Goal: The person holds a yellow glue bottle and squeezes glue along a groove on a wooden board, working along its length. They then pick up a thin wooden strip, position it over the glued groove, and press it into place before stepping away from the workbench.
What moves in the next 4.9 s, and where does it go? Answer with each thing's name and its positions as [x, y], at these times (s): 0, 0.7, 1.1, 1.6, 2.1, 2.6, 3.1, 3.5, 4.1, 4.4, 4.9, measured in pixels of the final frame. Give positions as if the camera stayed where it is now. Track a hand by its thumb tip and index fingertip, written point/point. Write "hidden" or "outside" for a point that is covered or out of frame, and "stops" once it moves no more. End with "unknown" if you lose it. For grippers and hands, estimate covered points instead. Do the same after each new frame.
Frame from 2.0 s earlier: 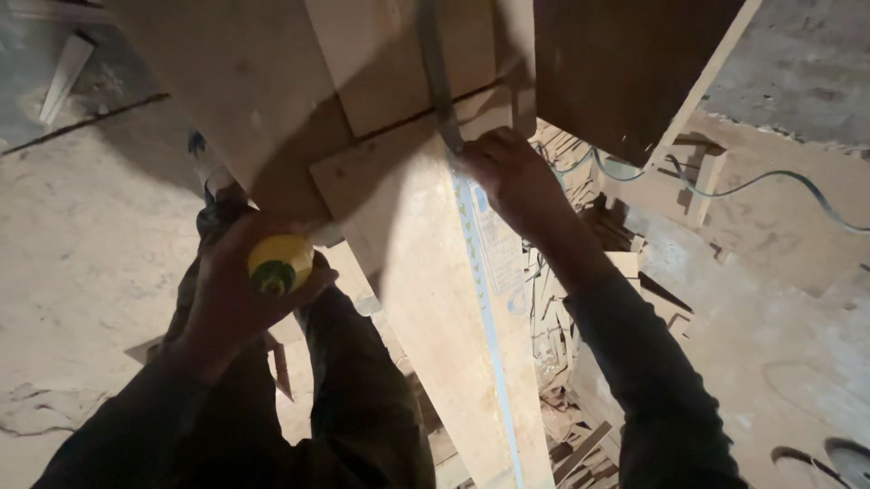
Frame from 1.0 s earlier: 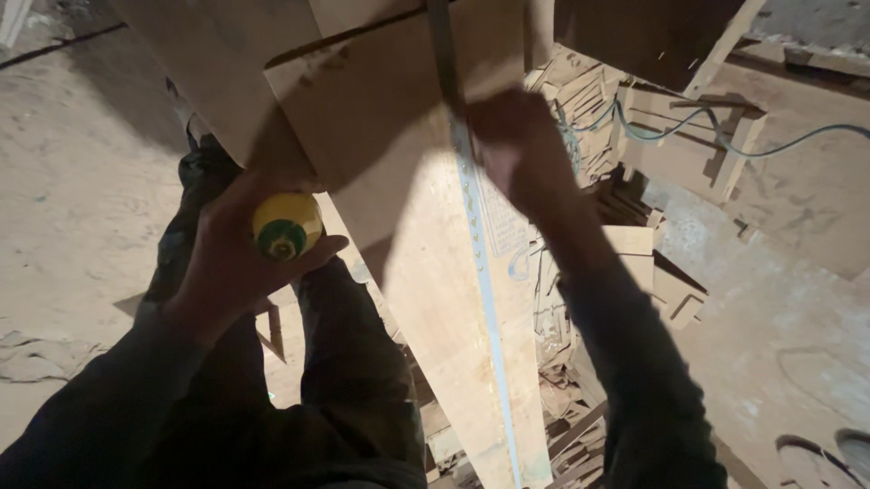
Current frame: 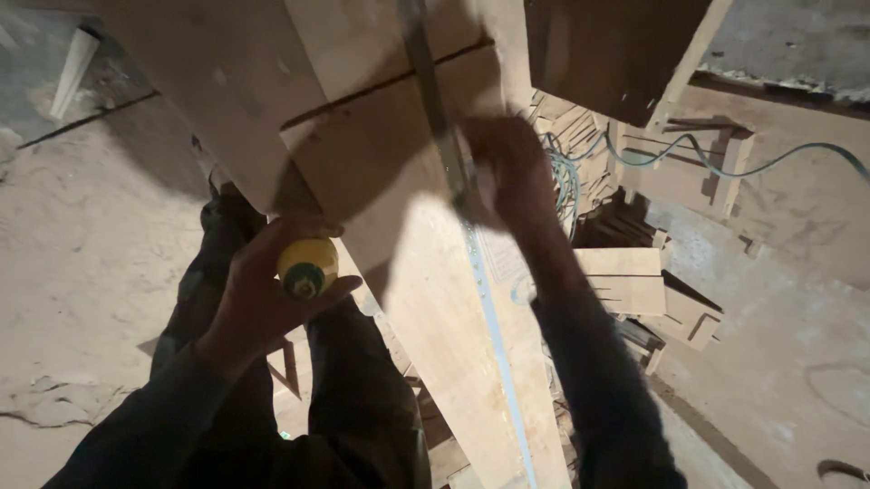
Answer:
yellow glue bottle with green cap: [307, 266] [219, 205] [222, 217] [307, 300] [335, 344] [349, 345] [352, 343] [337, 353] [349, 362] stops
small flat glue spreader strip: hidden hidden [467, 175] [474, 223] [480, 260] [484, 289] [481, 280] [478, 272] [474, 260] [481, 305] [485, 303]
left hand: [355, 285]/[331, 229] [270, 230]/[247, 165] [280, 244]/[255, 182] [349, 311]/[330, 269] [372, 350]/[348, 312] [385, 352]/[364, 312] [388, 353]/[368, 315] [372, 361]/[350, 324] [385, 370]/[366, 335] stops
right hand: [466, 155]/[463, 130] outside [478, 183]/[467, 170] [483, 185]/[459, 173] [487, 257]/[476, 244] [494, 307]/[485, 297] [478, 156]/[469, 156] [489, 232]/[468, 229] [492, 261]/[475, 261] [490, 315]/[478, 308] [508, 320]/[489, 311]

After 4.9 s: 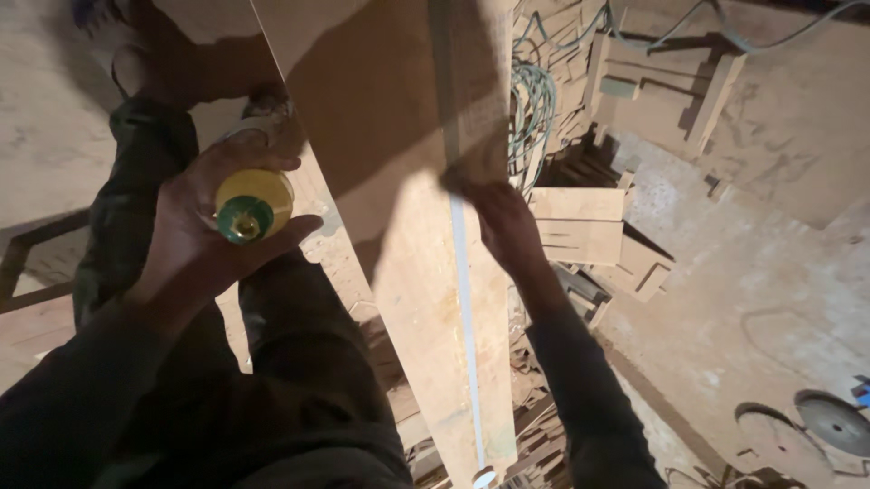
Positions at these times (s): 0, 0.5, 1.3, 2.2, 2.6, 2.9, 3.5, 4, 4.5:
yellow glue bottle with green cap: [253, 205] [241, 198] [259, 208] [291, 244] [338, 315] [360, 314] [520, 179] [503, 174] [498, 198]
small flat glue spreader strip: [453, 182] hidden hidden hidden [340, 226] [381, 248] [279, 214] [297, 252] [306, 260]
left hand: [309, 227]/[280, 168] [297, 224]/[264, 154] [313, 231]/[293, 175] [343, 272]/[323, 207] [372, 337]/[382, 262] [402, 353]/[421, 274] [320, 268]/[307, 222] [329, 292]/[324, 257] [335, 297]/[329, 264]
right hand: [479, 207]/[458, 191] [480, 11]/outside [476, 75]/[465, 70] [485, 201]/[480, 181] [368, 254]/[352, 235] [397, 304]/[345, 278] [503, 184]/[554, 168] [491, 175]/[535, 158] [487, 205]/[524, 192]

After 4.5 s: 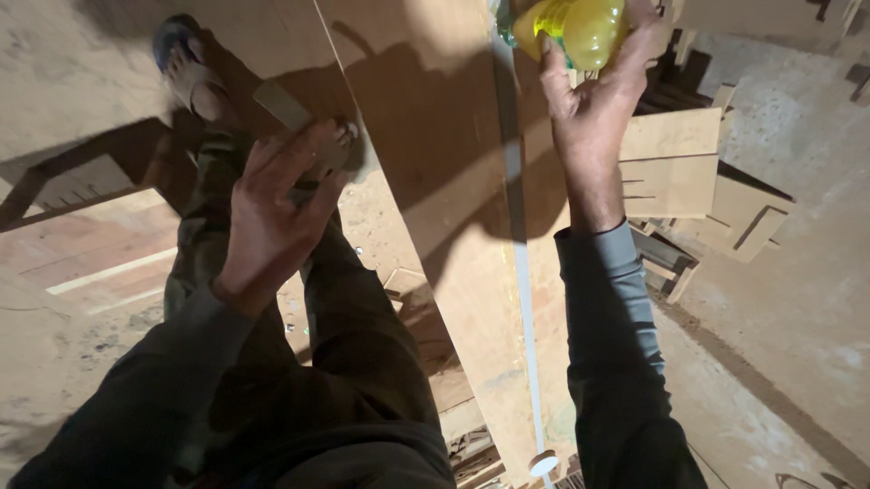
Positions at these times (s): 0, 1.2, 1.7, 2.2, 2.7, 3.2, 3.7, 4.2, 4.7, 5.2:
yellow glue bottle with green cap: [568, 29] [549, 212] [495, 263] [428, 295] [371, 243] [348, 235] [314, 227] [332, 236] [346, 254] [359, 262]
small flat glue spreader strip: [292, 115] [343, 151] [416, 203] [421, 216] [497, 67] [492, 19] [504, 76] [515, 128] [510, 141] [512, 131]
left hand: [340, 179]/[326, 123] [375, 211]/[378, 165] [450, 313]/[453, 222] [460, 328]/[479, 252] [412, 266]/[406, 203] [389, 259]/[373, 193] [361, 252]/[343, 182] [375, 261]/[359, 196] [385, 276]/[372, 213] [399, 286]/[390, 223]
right hand: [551, 46]/[608, 9] [532, 214]/[574, 199] [519, 263]/[489, 245] [447, 262]/[451, 236] [512, 115]/[517, 106] [511, 57]/[502, 55] [550, 40]/[552, 51] [543, 144]/[516, 129] [538, 170]/[502, 149] [548, 166]/[525, 154]

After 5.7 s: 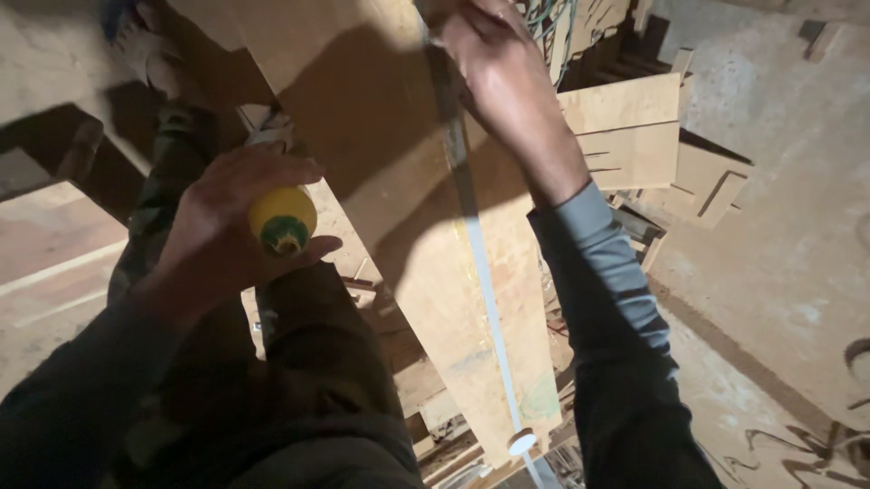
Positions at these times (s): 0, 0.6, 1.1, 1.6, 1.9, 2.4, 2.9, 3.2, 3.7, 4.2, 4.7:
yellow glue bottle with green cap: [283, 219] [292, 229] [274, 222] [259, 218] [254, 223] [284, 236] [298, 242] [310, 248] [360, 297] [473, 240] [502, 192]
small flat glue spreader strip: [435, 41] outside outside [450, 75] [457, 137] [467, 189] [455, 165] [438, 167] [397, 170] [335, 176] [255, 146]
left hand: [332, 244]/[313, 175] [336, 248]/[319, 186] [323, 245]/[301, 180] [311, 245]/[289, 167] [312, 246]/[290, 173] [332, 262]/[314, 195] [344, 266]/[329, 201] [353, 271]/[340, 211] [388, 326]/[410, 257] [385, 279]/[404, 190] [283, 203]/[300, 160]
right hand: [465, 60]/[461, 54] [468, 19]/outside outside unknown

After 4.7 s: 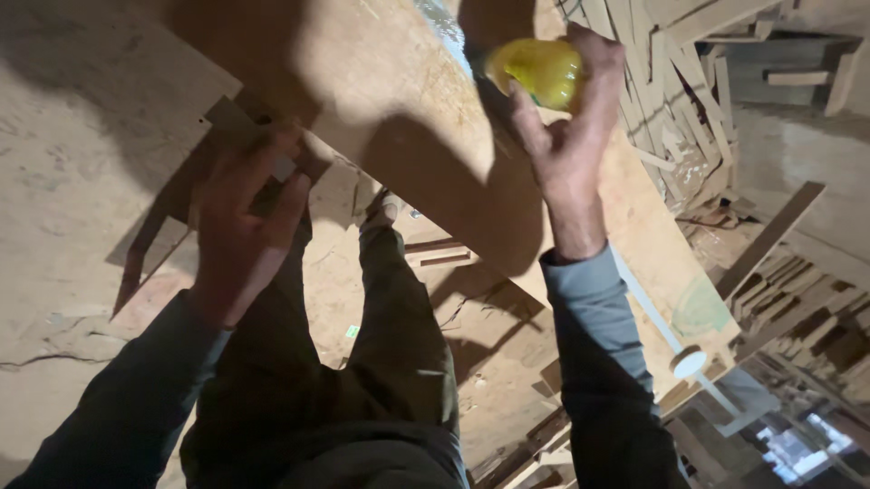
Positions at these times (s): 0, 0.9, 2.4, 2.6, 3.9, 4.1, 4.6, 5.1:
yellow glue bottle with green cap: [536, 72] [554, 121] [624, 248] [634, 258] [495, 327] [399, 353] [383, 363] [344, 357]
small flat glue spreader strip: [247, 130] [312, 201] [466, 270] [481, 277] [582, 204] [547, 174] [533, 140] [514, 105]
left hand: [300, 177]/[294, 128] [359, 231]/[348, 193] [486, 289]/[489, 263] [502, 295]/[504, 271] [536, 329]/[520, 285] [437, 362]/[407, 315] [425, 356]/[384, 326] [392, 350]/[340, 318]
right hand: [512, 90]/[567, 40] [538, 132]/[578, 98] [609, 252]/[641, 236] [620, 262]/[651, 250] [595, 219]/[593, 209] [564, 178]/[555, 166] [546, 139]/[536, 132] [539, 115]/[518, 104]

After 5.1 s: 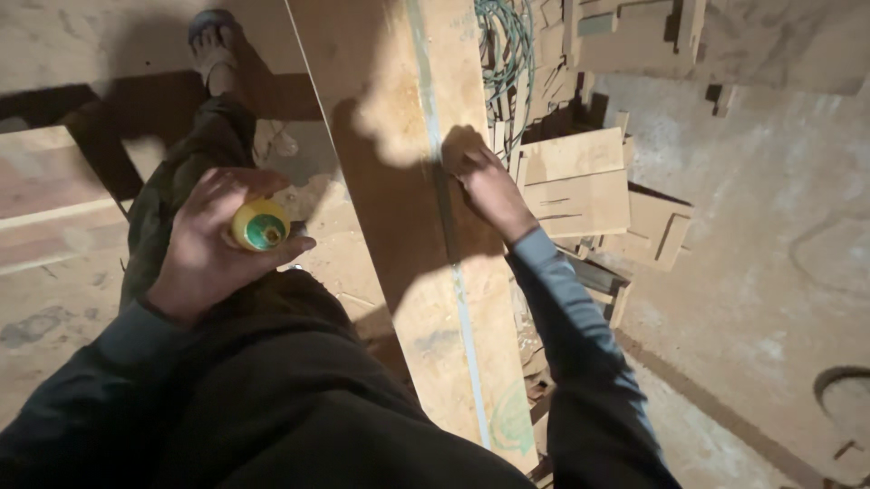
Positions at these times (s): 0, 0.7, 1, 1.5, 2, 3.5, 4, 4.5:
yellow glue bottle with green cap: [260, 225] [270, 226] [275, 239] [252, 213] [234, 189] [221, 207] [245, 229] [261, 255]
small flat glue spreader strip: [450, 166] [452, 197] [450, 151] [449, 167] [440, 148] [447, 167] [442, 132] [469, 235]
left hand: [303, 245]/[282, 186] [312, 248]/[288, 191] [315, 260]/[292, 206] [299, 236]/[268, 177] [287, 209]/[254, 145] [277, 229]/[243, 169] [296, 251]/[268, 190] [305, 278]/[281, 224]
right hand: [463, 181]/[453, 166] [469, 215]/[455, 206] [475, 169]/[459, 160] [472, 180]/[450, 167] [460, 156]/[437, 148] [464, 176]/[442, 164] [449, 130]/[442, 132] [474, 244]/[461, 232]

